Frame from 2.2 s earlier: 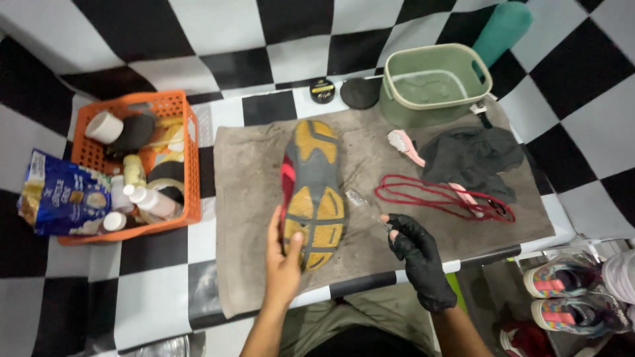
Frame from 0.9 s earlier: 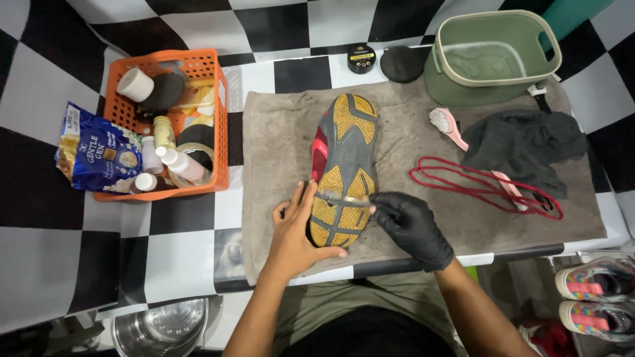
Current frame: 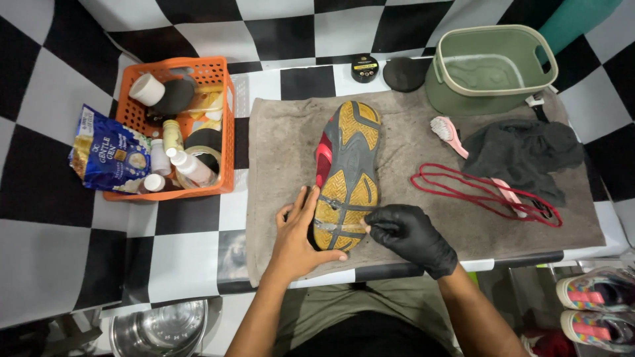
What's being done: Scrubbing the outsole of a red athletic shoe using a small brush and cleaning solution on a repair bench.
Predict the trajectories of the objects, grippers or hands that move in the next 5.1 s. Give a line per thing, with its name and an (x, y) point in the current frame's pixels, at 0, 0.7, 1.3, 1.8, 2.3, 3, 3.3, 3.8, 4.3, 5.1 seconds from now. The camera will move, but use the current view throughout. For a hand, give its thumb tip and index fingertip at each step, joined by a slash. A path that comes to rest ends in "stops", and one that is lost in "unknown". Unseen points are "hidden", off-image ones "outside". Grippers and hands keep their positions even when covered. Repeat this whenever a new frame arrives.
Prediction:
translucent spray bottle with white nozzle: (192, 168) (183, 169) (320, 251) (314, 232) (327, 217) (296, 265) (167, 177) (176, 168) stops
left hand: (350, 262)/(316, 188) (198, 150)/(183, 154) (334, 239)/(321, 255) (331, 218)/(319, 233) (344, 204)/(329, 220) (302, 261)/(305, 266) (169, 171)/(159, 157) (192, 165)/(146, 148) (331, 262)/(336, 171) (326, 265)/(334, 172)

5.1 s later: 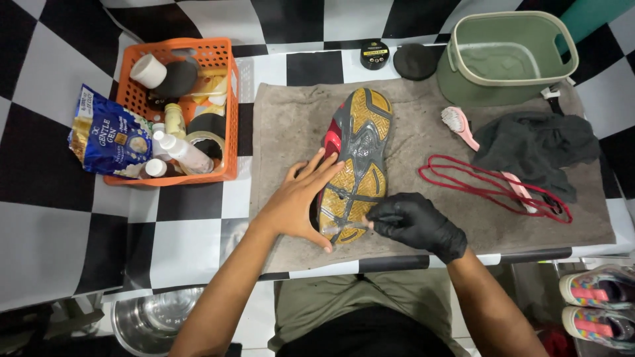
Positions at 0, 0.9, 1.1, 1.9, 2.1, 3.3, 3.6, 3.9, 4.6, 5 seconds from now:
small clear-handled brush: (350, 226) (355, 231) (359, 227) (355, 197) (356, 198) (350, 234) (350, 227) (354, 217) (367, 199) (363, 196)
left hand: (333, 258)/(343, 163) (333, 257)/(342, 165) (333, 258)/(342, 165) (335, 257)/(343, 165) (333, 258)/(343, 166) (330, 260)/(344, 165) (332, 259)/(343, 164) (332, 258)/(344, 164) (328, 220)/(341, 169) (323, 216)/(336, 163)
right hand: (368, 231)/(364, 217) (377, 237)/(377, 227) (380, 241)/(379, 226) (376, 213)/(375, 194) (375, 216)/(375, 199) (366, 240)/(377, 238) (369, 234)/(369, 223) (380, 224)/(378, 215) (394, 204)/(394, 192) (383, 198)/(384, 186)

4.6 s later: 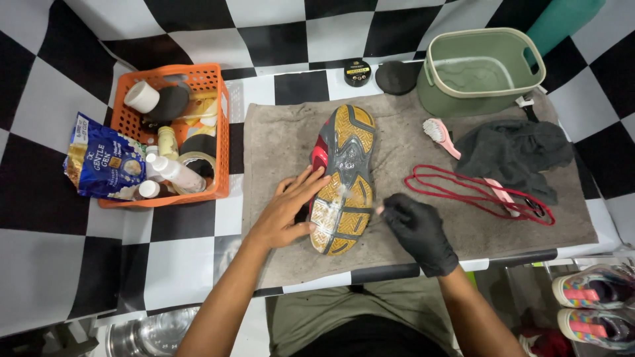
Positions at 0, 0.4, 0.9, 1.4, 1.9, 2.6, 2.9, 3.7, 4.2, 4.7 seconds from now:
small clear-handled brush: (356, 209) (353, 207) (353, 190) (359, 208) (354, 218) (361, 234) (359, 211) (365, 182) (365, 212) (361, 227)
left hand: (319, 232)/(329, 181) (314, 228)/(324, 175) (314, 229)/(324, 176) (319, 225)/(324, 174) (320, 216)/(326, 174) (315, 211)/(324, 178) (316, 212)/(324, 178) (316, 213)/(325, 178) (316, 211)/(324, 178) (313, 170)/(324, 152)
right hand: (383, 213)/(382, 202) (371, 207)/(372, 196) (374, 200)/(373, 193) (379, 207)/(381, 211) (369, 224)/(373, 228) (385, 237)/(382, 229) (384, 215)/(385, 206) (385, 193)/(385, 191) (391, 218)/(386, 213) (380, 226)/(390, 238)

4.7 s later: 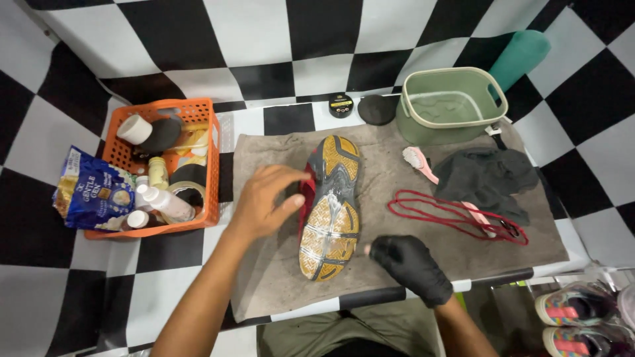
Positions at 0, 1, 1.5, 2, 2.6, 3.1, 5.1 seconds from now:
small clear-handled brush: (347, 251) (356, 242) (357, 241) (354, 238) (361, 230) (358, 231) (352, 249)
left hand: (299, 198)/(310, 180) (347, 90)/(339, 69) unknown
right hand: (365, 249)/(375, 261) (376, 244)/(391, 255) (376, 246)/(389, 256) (374, 243)/(388, 254) (377, 240)/(374, 241) (377, 238)/(374, 232) (373, 246)/(373, 246)

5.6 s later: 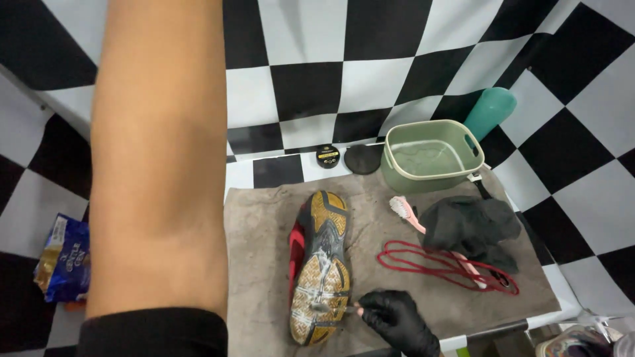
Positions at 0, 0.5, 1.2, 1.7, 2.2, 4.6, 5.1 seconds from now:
small clear-handled brush: (338, 307) (336, 309) (338, 298) (344, 281) (338, 297) (340, 289) (343, 283)
right hand: (357, 310)/(357, 309) (357, 309)/(356, 307) (358, 306)/(359, 301) (360, 296)/(361, 293) (357, 293)/(361, 293) (359, 290)/(367, 294) (360, 286)/(361, 287)

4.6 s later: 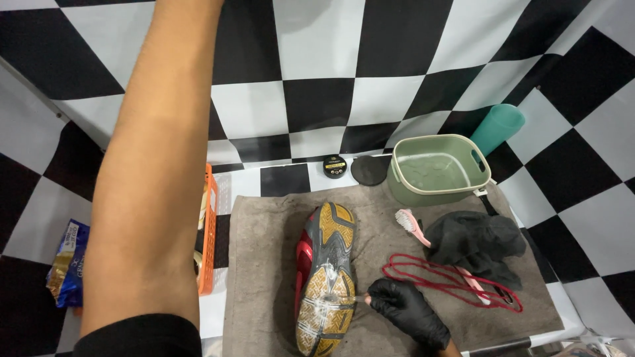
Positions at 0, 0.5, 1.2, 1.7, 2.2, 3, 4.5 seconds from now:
small clear-handled brush: (347, 298) (351, 293) (345, 271) (335, 296) (424, 164) (419, 202) (334, 265)
right hand: (366, 300)/(374, 304) (367, 297)/(369, 297) (364, 279)/(363, 270) (352, 296)/(351, 286) (446, 169)/(450, 164) (433, 212)/(438, 207) (353, 272)/(347, 258)

